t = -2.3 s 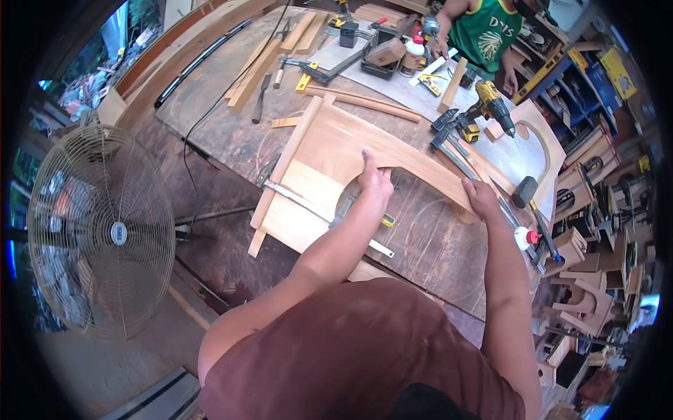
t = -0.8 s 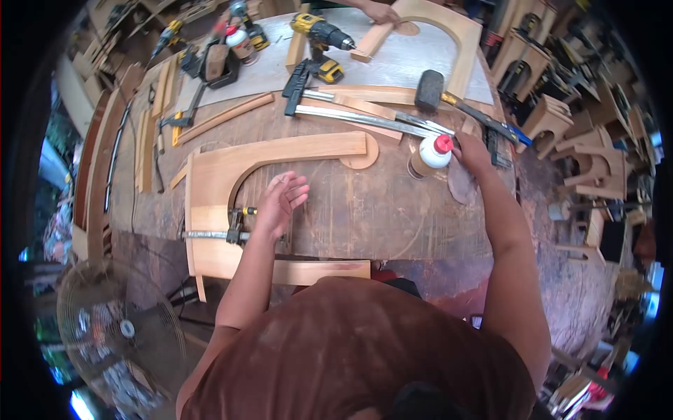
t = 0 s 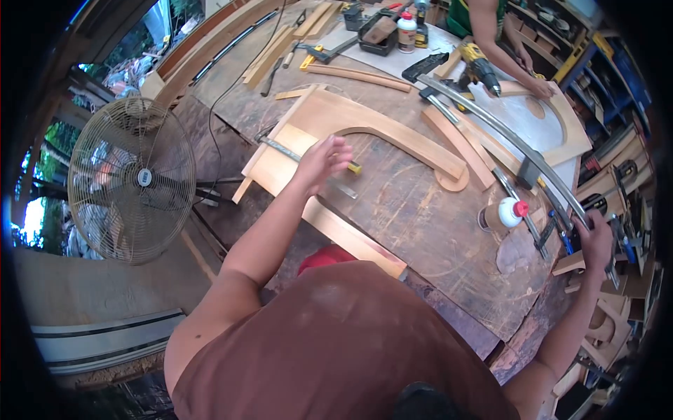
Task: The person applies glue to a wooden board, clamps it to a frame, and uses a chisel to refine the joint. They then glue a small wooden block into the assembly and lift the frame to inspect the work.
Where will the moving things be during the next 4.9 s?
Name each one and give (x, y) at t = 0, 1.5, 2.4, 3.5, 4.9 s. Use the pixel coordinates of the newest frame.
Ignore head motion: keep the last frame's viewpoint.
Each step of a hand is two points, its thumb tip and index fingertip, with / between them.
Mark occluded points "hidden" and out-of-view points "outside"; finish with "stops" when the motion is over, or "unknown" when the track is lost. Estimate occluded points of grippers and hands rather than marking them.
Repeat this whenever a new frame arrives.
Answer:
long bar clamp with blue handle: (520, 149) (359, 147) (383, 166) (369, 151) (376, 156)
glue bottle with red cap: (502, 215) (502, 215) (524, 196) (469, 157) (469, 157)
left hand: (330, 134)/(343, 140) (296, 99)/(293, 104) (296, 96)/(295, 98) (303, 94)/(300, 98) (303, 94)/(300, 98)
right hand: (577, 218)/(588, 220) (411, 165)/(427, 162) (516, 202)/(537, 211) (459, 169)/(468, 182) (473, 183)/(486, 190)

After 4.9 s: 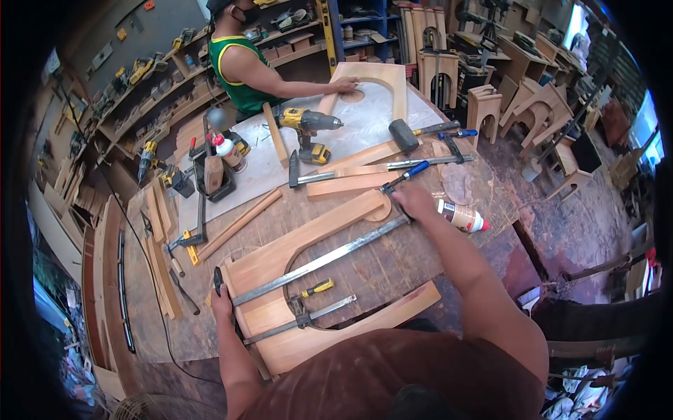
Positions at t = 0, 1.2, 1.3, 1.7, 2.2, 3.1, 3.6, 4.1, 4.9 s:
right hand: (394, 194)/(402, 185) (426, 227)/(423, 217) (410, 244)/(404, 233) outside unknown

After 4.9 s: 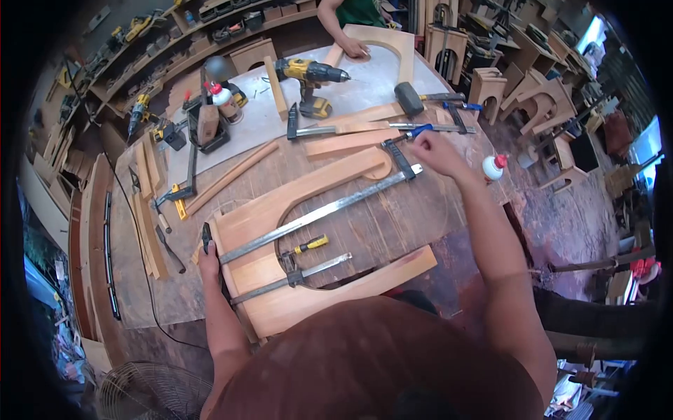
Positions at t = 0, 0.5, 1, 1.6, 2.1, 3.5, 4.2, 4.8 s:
long bar clamp with blue handle: (318, 214) (313, 216) (311, 221) (306, 225) (308, 225) (316, 222) (322, 218) (323, 220)
left hand: (211, 239)/(213, 245) (210, 239)/(214, 243) (211, 240)/(208, 239) (210, 228)/(205, 227) (209, 229)/(205, 223) (214, 227)/(208, 221) stops
right hand: (410, 148)/(417, 143) (392, 162)/(403, 158) (387, 167)/(397, 163) (388, 169)/(398, 167) (389, 168)/(400, 165) (391, 167)/(403, 166) (412, 136)/(418, 138) (424, 127)/(422, 131)

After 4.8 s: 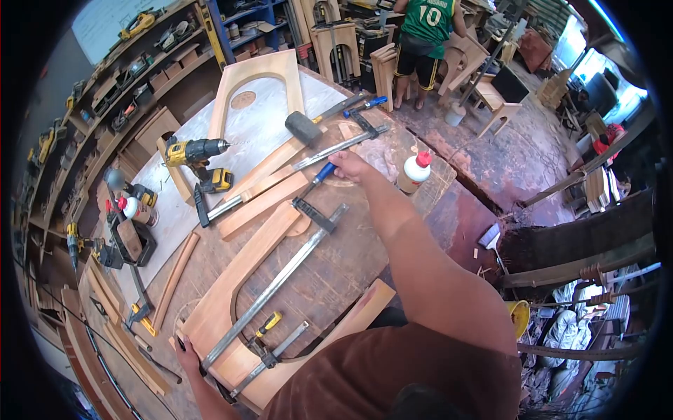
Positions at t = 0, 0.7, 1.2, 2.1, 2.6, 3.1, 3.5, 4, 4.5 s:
arched wooden frame: (229, 338) (229, 338) (229, 338) (229, 338) (229, 338) (232, 345) (231, 349) (239, 350) (242, 353)
long bar clamp with blue handle: (271, 290) (276, 283) (274, 285) (271, 287) (265, 295) (242, 322) (240, 329) stops
left hand: (184, 334)/(178, 331) (184, 335)/(176, 332) (185, 336)/(174, 333) (184, 336)/(176, 332) (185, 334)/(174, 334) (191, 349)/(185, 353) (201, 376)/(209, 375) (253, 404)/(260, 397) (280, 416)/(291, 412)
right hand: (329, 154)/(329, 158) (321, 177)/(327, 166) (331, 178)/(333, 173) (321, 180)/(316, 173) (321, 184)/(317, 177) (272, 248)/(253, 227) (274, 254)/(250, 235) stops

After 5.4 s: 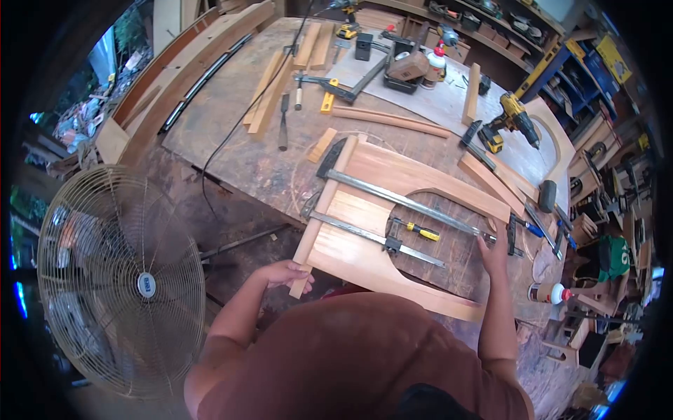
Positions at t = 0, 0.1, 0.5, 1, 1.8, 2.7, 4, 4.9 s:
arched wooden frame: (376, 205) (374, 205) (370, 206) (375, 222) (400, 201) (368, 214) stops
chisel with pale wooden handle: (299, 93) (299, 93) (299, 93) (299, 93) (301, 89) (328, 296) (315, 279) (350, 293)
left hand: (306, 271)/(311, 278) (307, 271)/(311, 278) (302, 271)/(307, 280) (306, 278)/(313, 284) (304, 285)/(309, 292) (295, 278)/(302, 281) (296, 271)/(308, 279) (297, 273)/(303, 281)
right hand: (480, 236)/(495, 217) (475, 238)/(490, 218) (426, 254)/(437, 231) (313, 197)/(314, 176) (298, 103)/(303, 93) (346, 311)/(346, 300) (331, 291)/(320, 276) (366, 309)/(359, 290)

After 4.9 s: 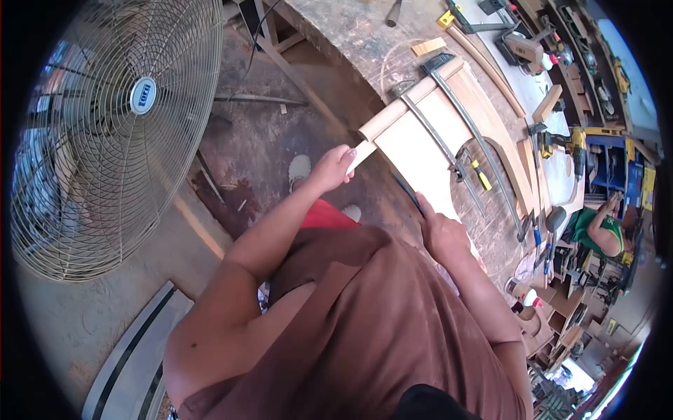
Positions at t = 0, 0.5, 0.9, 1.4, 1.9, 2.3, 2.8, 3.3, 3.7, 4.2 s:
arched wooden frame: (442, 131) (439, 127) (436, 129) (435, 127) (437, 127) (434, 124) stops
chisel with pale wooden handle: (412, 196) (389, 165) (375, 154) (375, 155) (388, 160) (364, 144) (358, 142) stops
left hand: (355, 149)/(352, 161) (373, 161)/(363, 159) (371, 158)/(362, 159) (354, 144)/(353, 160) (355, 146)/(354, 160) (358, 147)/(355, 161) (353, 143)/(354, 157) (352, 150)/(350, 166) stops
right hand: (426, 221)/(423, 197) (397, 178)/(401, 171) (390, 169)/(392, 162) (404, 180)/(393, 160) (396, 175)/(396, 167) (376, 151)/(387, 155) stops

